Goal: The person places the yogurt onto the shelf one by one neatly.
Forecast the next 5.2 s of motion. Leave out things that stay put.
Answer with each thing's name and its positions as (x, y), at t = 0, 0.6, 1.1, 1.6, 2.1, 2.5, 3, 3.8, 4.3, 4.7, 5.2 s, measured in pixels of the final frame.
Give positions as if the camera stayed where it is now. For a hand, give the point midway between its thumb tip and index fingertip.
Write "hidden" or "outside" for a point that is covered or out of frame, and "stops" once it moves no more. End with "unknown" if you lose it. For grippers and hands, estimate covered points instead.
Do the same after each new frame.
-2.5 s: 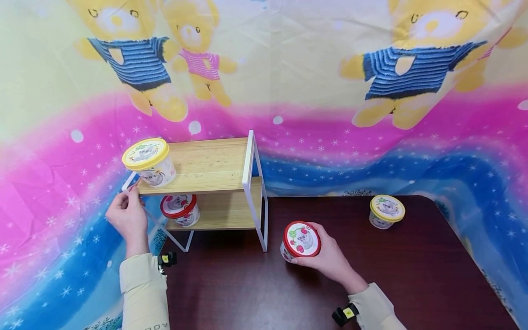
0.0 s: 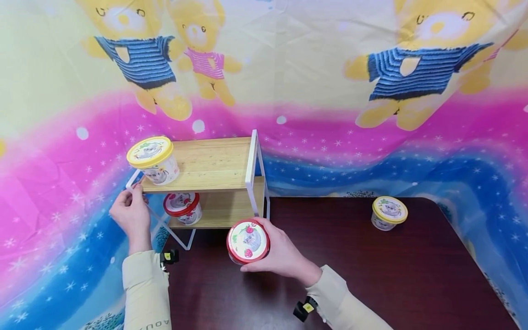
yogurt cup with red lid: (248, 242) (238, 237) (232, 229) (225, 221) (218, 219) (214, 216) (212, 209) (218, 205) stops
right hand: (247, 243) (237, 238) (232, 231) (226, 222) (220, 218) (217, 216) (215, 207) (221, 199) stops

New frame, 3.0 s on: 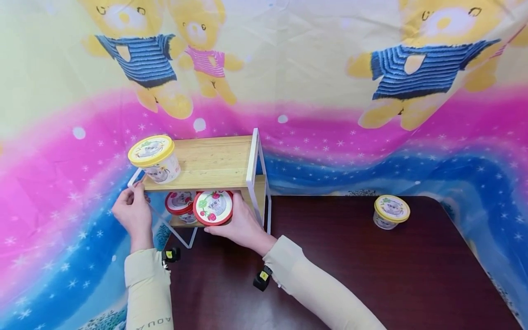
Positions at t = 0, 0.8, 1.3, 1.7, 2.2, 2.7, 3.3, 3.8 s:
right hand: (217, 206) (222, 198) (223, 194) (226, 196) (226, 197) (230, 203) (226, 199) (224, 196)

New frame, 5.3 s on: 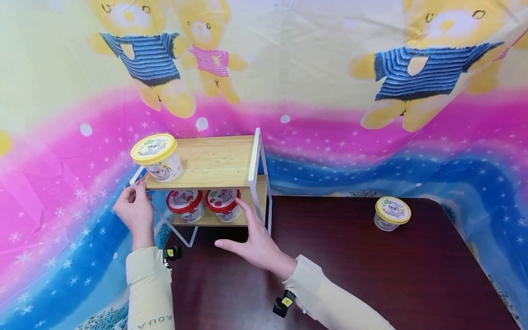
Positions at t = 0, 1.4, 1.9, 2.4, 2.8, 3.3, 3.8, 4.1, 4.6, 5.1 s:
right hand: (229, 219) (255, 227) (267, 224) (281, 216) (294, 210) (310, 203) (323, 201) (332, 200) (346, 198) (359, 196)

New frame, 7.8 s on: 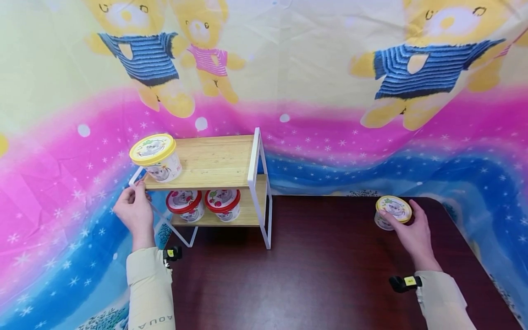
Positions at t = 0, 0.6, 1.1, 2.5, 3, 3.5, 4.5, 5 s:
right hand: (404, 207) (405, 210) (405, 207) (400, 207) (398, 208) (398, 208) (397, 204) (394, 201)

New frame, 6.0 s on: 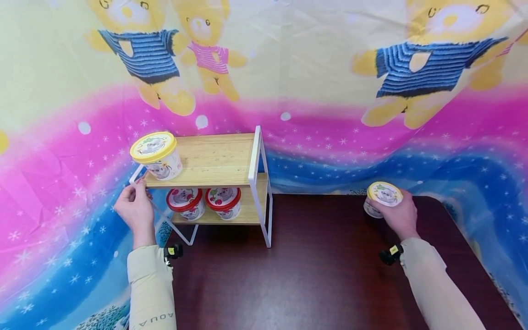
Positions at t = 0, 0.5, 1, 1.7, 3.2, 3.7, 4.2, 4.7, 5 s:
yogurt cup with yellow lid: (383, 199) (378, 197) (374, 196) (368, 194) (352, 188) (347, 188) (340, 189) (330, 191) (324, 192)
right hand: (389, 194) (385, 193) (380, 191) (373, 188) (355, 185) (349, 185) (342, 185) (331, 188) (326, 190)

